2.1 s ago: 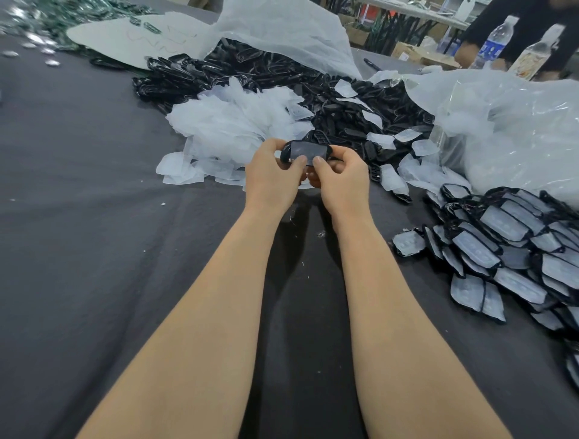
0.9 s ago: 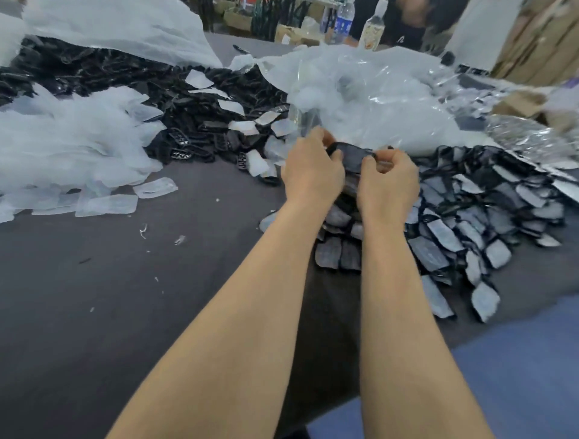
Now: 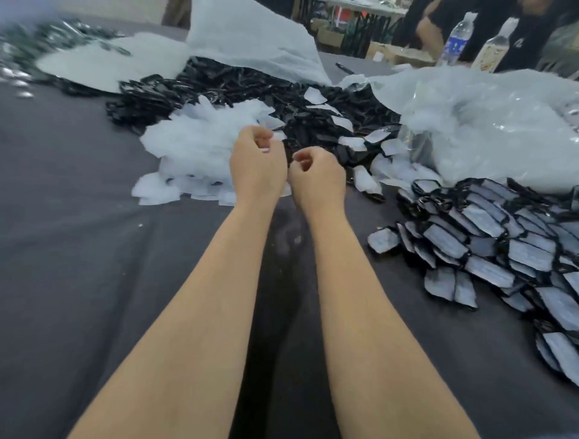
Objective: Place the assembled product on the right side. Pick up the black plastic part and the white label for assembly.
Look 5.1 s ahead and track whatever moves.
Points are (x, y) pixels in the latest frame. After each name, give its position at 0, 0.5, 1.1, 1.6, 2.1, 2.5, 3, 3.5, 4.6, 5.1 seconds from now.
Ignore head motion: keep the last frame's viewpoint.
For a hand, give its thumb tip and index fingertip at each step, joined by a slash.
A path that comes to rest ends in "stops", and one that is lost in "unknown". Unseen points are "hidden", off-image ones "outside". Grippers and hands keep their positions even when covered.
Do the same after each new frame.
black plastic oval frame: hidden hidden hidden hidden hidden hidden hidden hidden (178, 61) (237, 86)
left hand: (271, 138)/(272, 131) (223, 139)/(226, 126) (182, 80)/(184, 67) (174, 88)/(173, 76) (173, 93)/(172, 86) (175, 92)/(172, 83) (167, 92)/(173, 91) (171, 77)/(197, 89) (140, 87)/(144, 85) (217, 106)/(228, 102)
right hand: (297, 161)/(293, 154) (271, 158)/(269, 168) (225, 94)/(215, 88) (235, 96)/(219, 87) (199, 91)/(203, 118) (195, 86)/(194, 116) (185, 88)/(187, 112) (194, 92)/(201, 117) (187, 84)/(173, 77) (280, 117)/(255, 104)

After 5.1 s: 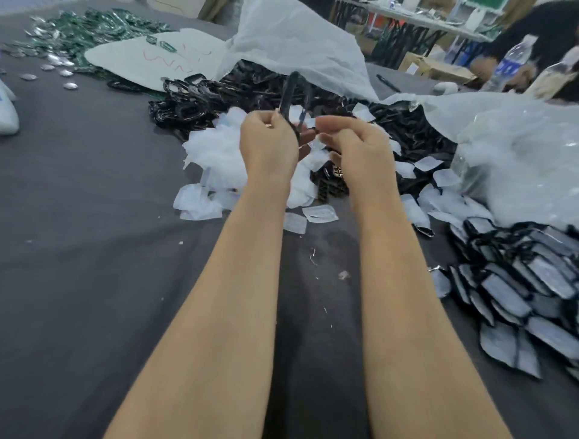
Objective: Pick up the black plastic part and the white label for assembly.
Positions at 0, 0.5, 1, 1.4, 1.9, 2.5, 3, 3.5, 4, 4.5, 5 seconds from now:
black plastic oval frame: (296, 101) (303, 174) (304, 188) (314, 188) (311, 181) (326, 189) (325, 193) (253, 156) (271, 160) (298, 174) (303, 177)
black plastic insert: hidden hidden (336, 187) (329, 185) (328, 194) (328, 189) (326, 193) (255, 155) (272, 159) (300, 174) (305, 176)
translucent white label: (294, 223) (294, 223) (294, 223) (294, 223) (294, 223) (294, 223) (294, 223) (294, 223) (321, 201) (330, 200) (358, 181)
left hand: (272, 121)/(283, 117) (288, 183)/(289, 171) (284, 190)/(296, 173) (295, 194)/(309, 173) (290, 190)/(300, 169) (316, 193)/(322, 177) (313, 193)/(321, 181) (244, 167)/(237, 160) (260, 168)/(256, 163) (286, 176)/(286, 168) (291, 177)/(293, 169)
right hand: (339, 139)/(314, 123) (328, 197)/(317, 192) (341, 200)/(346, 188) (346, 195)/(340, 182) (329, 208)/(318, 176) (338, 186)/(347, 184) (340, 193)/(340, 193) (294, 214)/(299, 207) (326, 196)/(319, 189) (339, 190)/(337, 181) (362, 181)/(364, 181)

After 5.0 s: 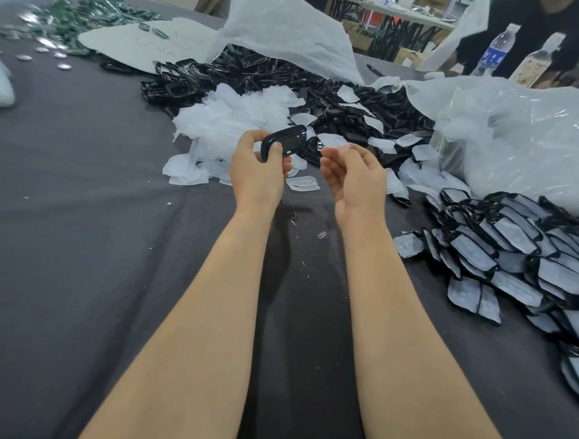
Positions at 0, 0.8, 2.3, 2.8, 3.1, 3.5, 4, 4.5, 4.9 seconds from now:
black plastic oval frame: (283, 143) (295, 149) (312, 157) (309, 158) (310, 160) (310, 161) (307, 155) (311, 158) (309, 161)
black plastic insert: (285, 142) (296, 148) (313, 157) (310, 158) (311, 160) (311, 161) (308, 155) (312, 158) (310, 161)
translucent white label: (332, 142) (305, 148) (314, 157) (312, 157) (312, 160) (313, 161) (309, 155) (313, 156) (311, 160)
left hand: (272, 144)/(273, 134) (281, 149)/(285, 136) (302, 157)/(302, 145) (301, 158)/(301, 146) (302, 160)/(302, 150) (302, 159)/(306, 150) (298, 157)/(299, 148) (302, 159)/(307, 150) (303, 159)/(306, 151)
right hand: (340, 147)/(341, 146) (321, 148)/(320, 135) (328, 153)/(340, 146) (319, 157)/(321, 157) (325, 155)/(319, 159) (326, 165)/(322, 163) (326, 155)/(330, 145) (325, 156)/(331, 155) (321, 159)/(325, 153)

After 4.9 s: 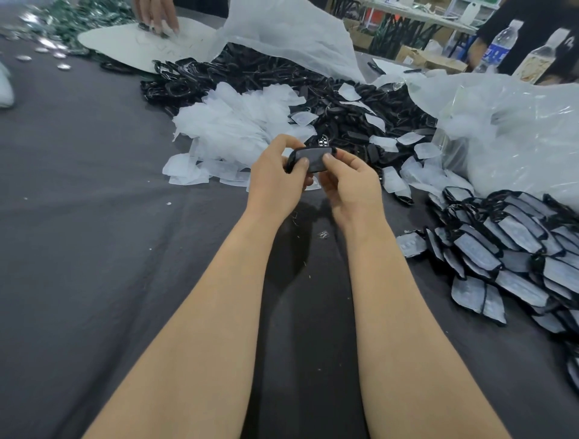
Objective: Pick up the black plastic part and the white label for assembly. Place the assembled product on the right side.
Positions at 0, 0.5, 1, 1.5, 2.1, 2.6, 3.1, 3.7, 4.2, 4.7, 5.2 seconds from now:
black plastic oval frame: (310, 160) (310, 161) (313, 166) (311, 159) (307, 156) (305, 159) (347, 154) (528, 224) hidden hidden hidden
black plastic insert: (311, 160) (311, 161) (314, 166) (312, 159) (308, 156) (305, 159) (348, 154) (528, 224) hidden hidden hidden
translucent white label: (312, 159) (312, 161) (315, 166) (313, 159) (309, 156) (306, 159) (350, 154) (527, 223) hidden hidden hidden
left hand: (304, 159)/(307, 151) (303, 156)/(305, 152) (301, 158)/(305, 154) (303, 156)/(298, 150) (287, 159)/(293, 147) (296, 165)/(295, 149) (334, 154)/(338, 141) (510, 202)/(491, 188) (352, 131)/(350, 123) (288, 106)/(291, 96) (281, 112)/(284, 104)
right hand: (322, 158)/(326, 152) (324, 158)/(325, 156) (324, 159)/(323, 158) (325, 156)/(326, 154) (323, 163)/(320, 155) (312, 166)/(314, 160) (367, 154)/(362, 155) (556, 229)/(561, 224) (376, 151)/(370, 144) (315, 120)/(317, 103) (328, 131)/(334, 131)

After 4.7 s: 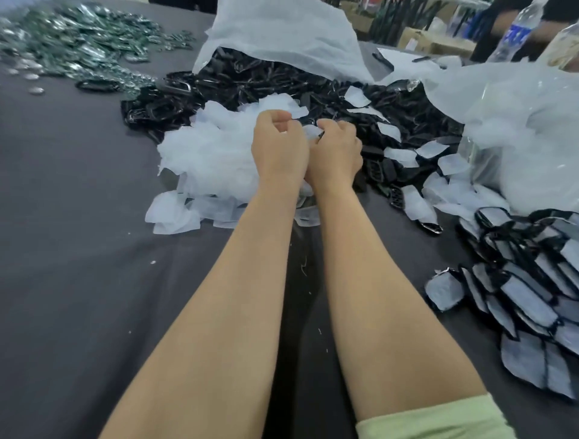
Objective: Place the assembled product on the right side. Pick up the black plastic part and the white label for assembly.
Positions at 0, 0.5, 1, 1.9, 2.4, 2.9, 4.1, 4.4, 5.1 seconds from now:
black plastic oval frame: hidden hidden hidden hidden hidden hidden (296, 138) (303, 150) (297, 178)
left hand: (289, 127)/(291, 115) (281, 132)/(284, 123) (268, 124)/(264, 117) (227, 86)/(231, 79) (247, 99)/(252, 91) (263, 102)/(272, 95) (278, 144)/(275, 133) (297, 167)/(294, 140) (303, 178)/(302, 163)
right hand: (320, 138)/(322, 117) (336, 147)/(343, 145) (331, 141)/(337, 144) (254, 142)/(247, 158) (307, 151)/(321, 145) (330, 135)/(319, 138) (332, 145)/(321, 116) (366, 190)/(368, 168) (366, 178)/(363, 174)

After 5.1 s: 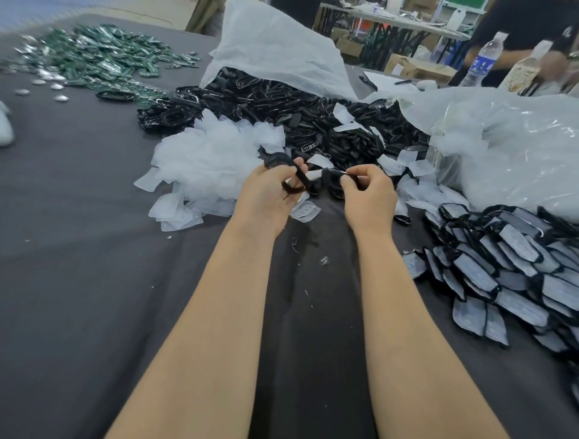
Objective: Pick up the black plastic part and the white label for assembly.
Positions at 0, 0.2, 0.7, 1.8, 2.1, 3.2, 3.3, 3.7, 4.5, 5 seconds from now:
black plastic oval frame: (289, 171) (286, 178) (281, 184) (298, 186) (301, 183) (310, 189) (309, 188) (265, 167) (249, 159) (259, 161)
black plastic insert: hidden hidden hidden (328, 174) (316, 184) (312, 189) (311, 188) (267, 166) (251, 158) (261, 160)
translucent white label: (305, 211) (305, 211) (305, 211) (305, 211) (305, 211) (305, 211) (305, 211) (305, 211) (307, 205) (311, 186)
left hand: (294, 172)/(294, 159) (288, 176)/(284, 166) (265, 175)/(261, 175) (273, 183)/(280, 177) (278, 185)/(288, 174) (298, 186)/(298, 180) (297, 185)/(298, 178) (254, 172)/(249, 167) (239, 166)/(235, 165) (248, 167)/(243, 166)
right hand: (347, 175)/(344, 172) (339, 175)/(339, 177) (361, 193)/(371, 172) (336, 180)/(335, 182) (331, 182)/(333, 175) (322, 191)/(324, 183) (321, 189)/(323, 183) (292, 212)/(304, 200) (306, 201)/(295, 190) (321, 188)/(322, 177)

